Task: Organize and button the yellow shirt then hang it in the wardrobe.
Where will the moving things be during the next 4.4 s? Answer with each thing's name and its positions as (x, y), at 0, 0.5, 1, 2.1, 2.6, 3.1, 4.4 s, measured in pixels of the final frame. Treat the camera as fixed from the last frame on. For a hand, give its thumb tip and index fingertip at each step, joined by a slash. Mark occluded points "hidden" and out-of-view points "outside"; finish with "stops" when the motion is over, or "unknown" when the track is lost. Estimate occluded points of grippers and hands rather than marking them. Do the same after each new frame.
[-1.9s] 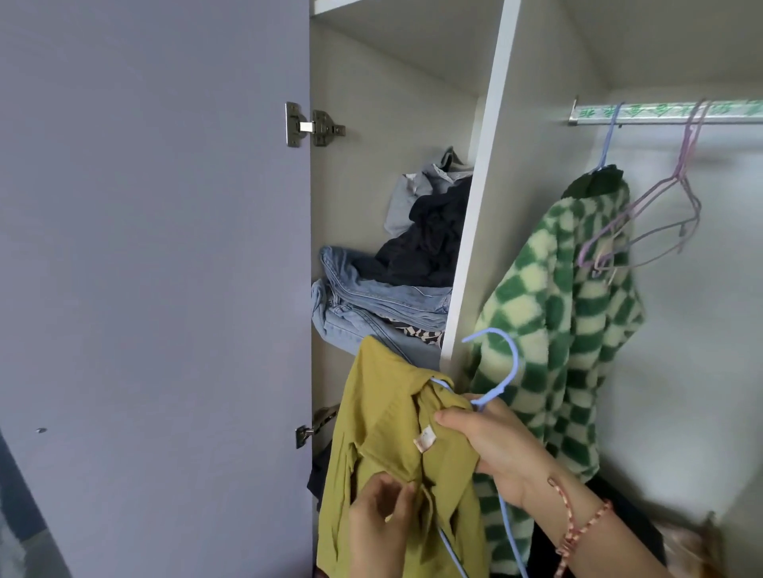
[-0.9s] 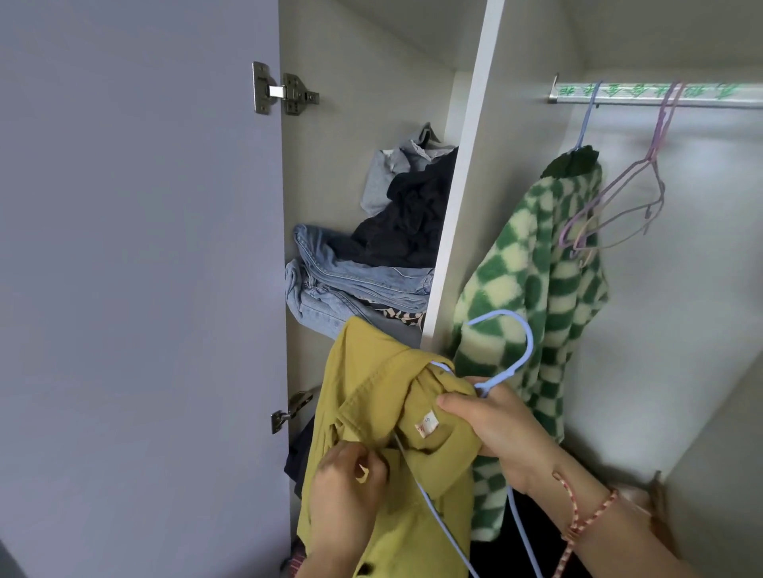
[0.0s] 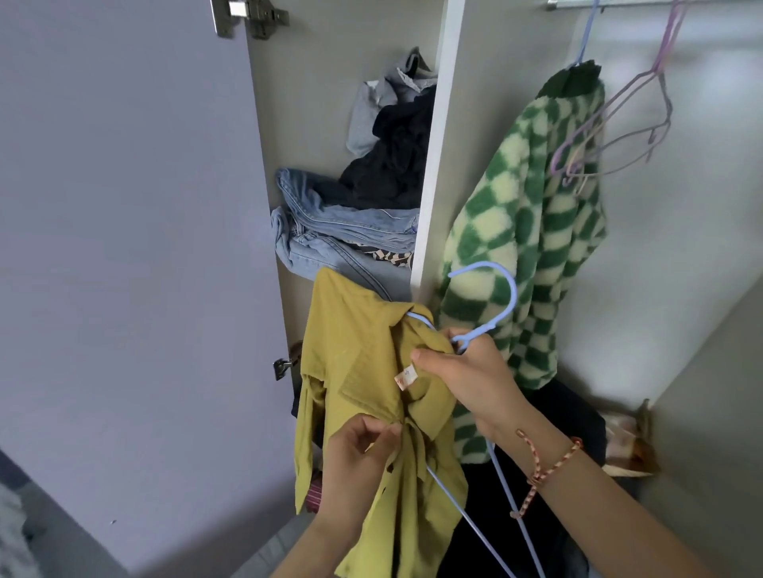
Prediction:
yellow button-up shirt: (376, 411) (392, 411) (393, 413) (403, 434) (401, 447) (389, 438) (295, 497)
light blue hanger: (460, 346) (475, 348) (476, 350) (483, 357) (474, 385) (470, 396) (283, 385)
left hand: (398, 425)/(396, 439) (416, 428)/(405, 437) (401, 433)/(400, 438) (346, 425)/(342, 431) (367, 372)/(371, 354) (422, 431)/(388, 405) (256, 403)/(243, 417)
right hand: (415, 353)/(418, 358) (425, 355)/(431, 359) (427, 358)/(432, 362) (434, 369)/(442, 373) (421, 384)/(439, 406) (456, 358)/(453, 391) (403, 427)/(414, 423)

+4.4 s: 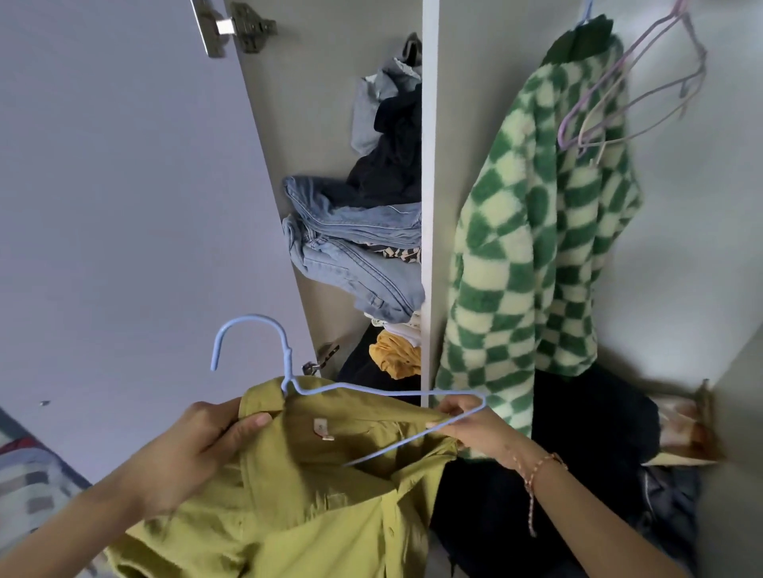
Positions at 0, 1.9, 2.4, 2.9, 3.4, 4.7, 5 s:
yellow button-up shirt: (316, 501) (442, 524) (396, 477) (406, 431) (485, 464) outside outside
light blue hanger: (298, 391) (416, 463) (419, 367) (439, 318) (511, 330) outside outside
left hand: (264, 413)/(258, 425) (384, 465)/(387, 458) (372, 368)/(390, 371) (459, 444)/(395, 428) (391, 473)/(381, 499) (686, 203)/(691, 130) (590, 122)/(556, 85)
right hand: (425, 425)/(436, 421) (465, 464)/(456, 453) (402, 318)/(404, 344) (439, 236)/(438, 291) (512, 296)/(512, 315) unknown

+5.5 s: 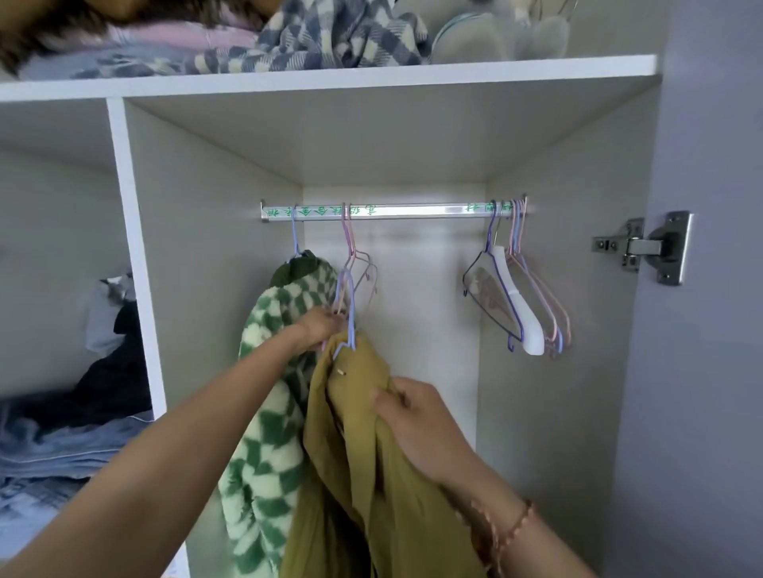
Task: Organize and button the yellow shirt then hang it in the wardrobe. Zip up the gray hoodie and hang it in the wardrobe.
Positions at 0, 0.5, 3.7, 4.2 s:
yellow button-up shirt: (364, 477) (331, 447) hidden hidden
light blue hanger: (351, 341) (334, 354) hidden hidden
bunch of pink wire hangers: (355, 280) (376, 292) hidden hidden
left hand: (342, 316)/(341, 332) (401, 288)/(402, 297) unknown
right hand: (368, 389)/(378, 418) (340, 398)/(352, 421) unknown

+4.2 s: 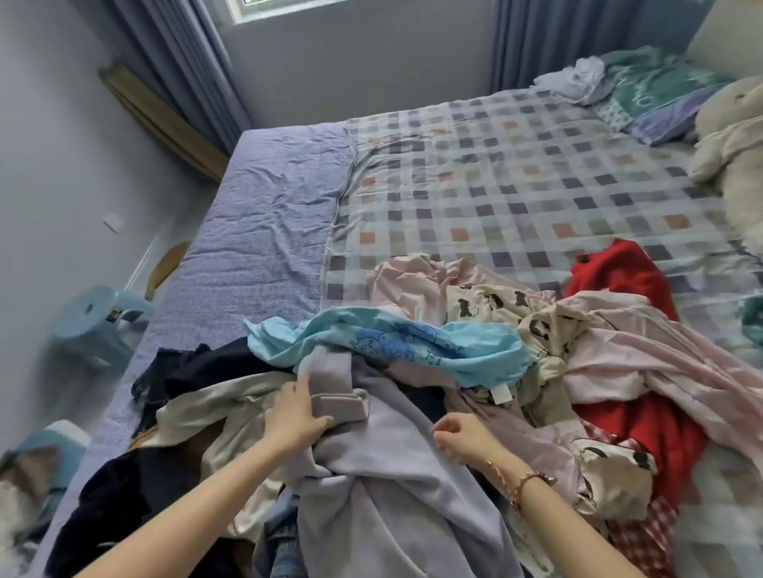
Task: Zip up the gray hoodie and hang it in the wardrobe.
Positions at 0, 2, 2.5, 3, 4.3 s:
gray zip-up hoodie: (387, 477) (395, 502) (409, 472) (399, 477) (402, 507)
right hand: (437, 438)/(429, 438) (521, 245)/(584, 234) (520, 548)/(546, 525) (560, 499)/(564, 514) outside

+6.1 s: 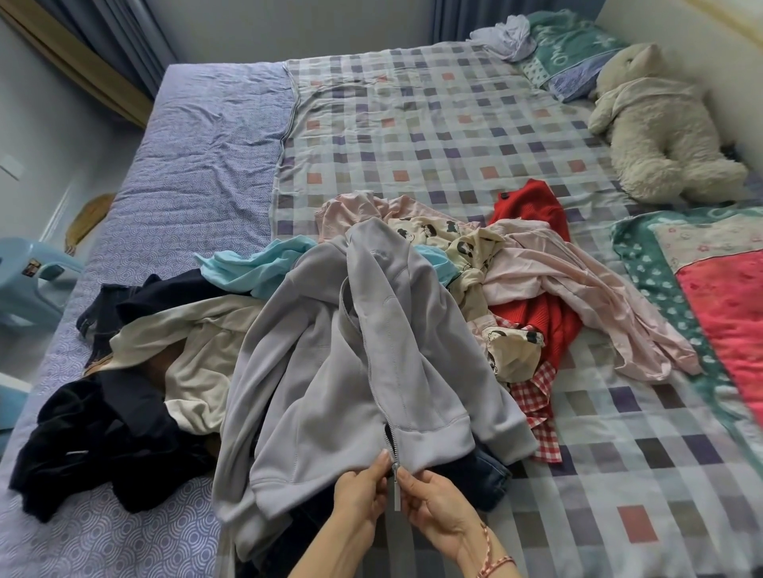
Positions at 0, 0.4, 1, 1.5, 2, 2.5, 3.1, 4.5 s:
gray zip-up hoodie: (364, 369) (365, 369) (361, 374) (360, 377) (361, 378) (352, 373) (350, 380) (354, 392)
left hand: (390, 459)/(391, 465) (395, 471)/(395, 477) (393, 488)/(395, 494) (386, 500)/(387, 517) (397, 497)/(389, 521) (344, 495)/(343, 517) (364, 488)/(362, 501) (367, 432)/(377, 428)
right hand: (392, 475)/(385, 473) (396, 474)/(389, 472) (396, 469)/(391, 482) (385, 492)/(384, 507) (388, 483)/(394, 497) (354, 462)/(355, 472) (377, 477)/(375, 474) (362, 492)/(378, 493)

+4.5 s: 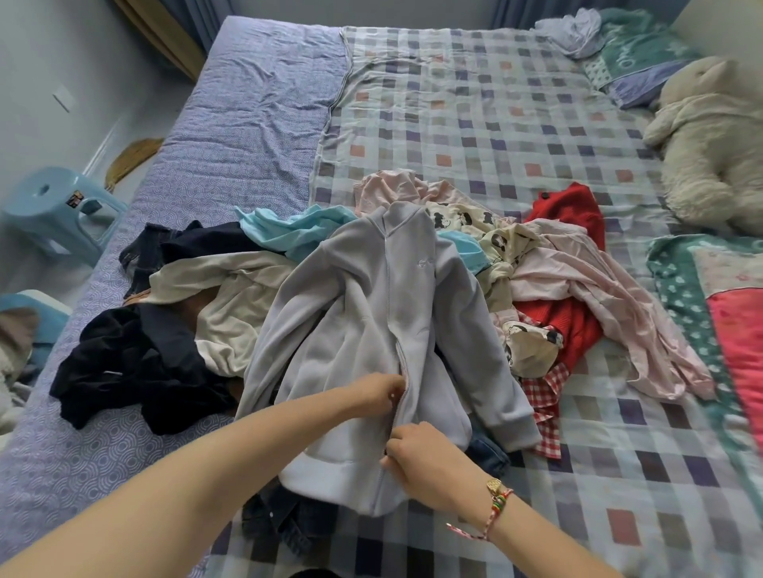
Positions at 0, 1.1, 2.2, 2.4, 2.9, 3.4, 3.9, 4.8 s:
gray zip-up hoodie: (381, 358) (374, 352) (366, 357) (369, 353) (353, 377) (372, 410) (374, 407) (380, 411)
left hand: (386, 396)/(396, 395) (368, 457)/(345, 465) (389, 349)/(377, 354) (395, 373)/(387, 381) (395, 392)/(381, 370) (424, 402)/(430, 380) (434, 413)/(436, 402) (413, 378)/(399, 408)
right hand: (381, 446)/(394, 450) (361, 420)/(370, 430) (382, 336)/(392, 350) (401, 339)/(412, 351) (401, 318)/(411, 333) (404, 400)/(414, 404) (403, 370)/(442, 357) (413, 405)/(417, 381)

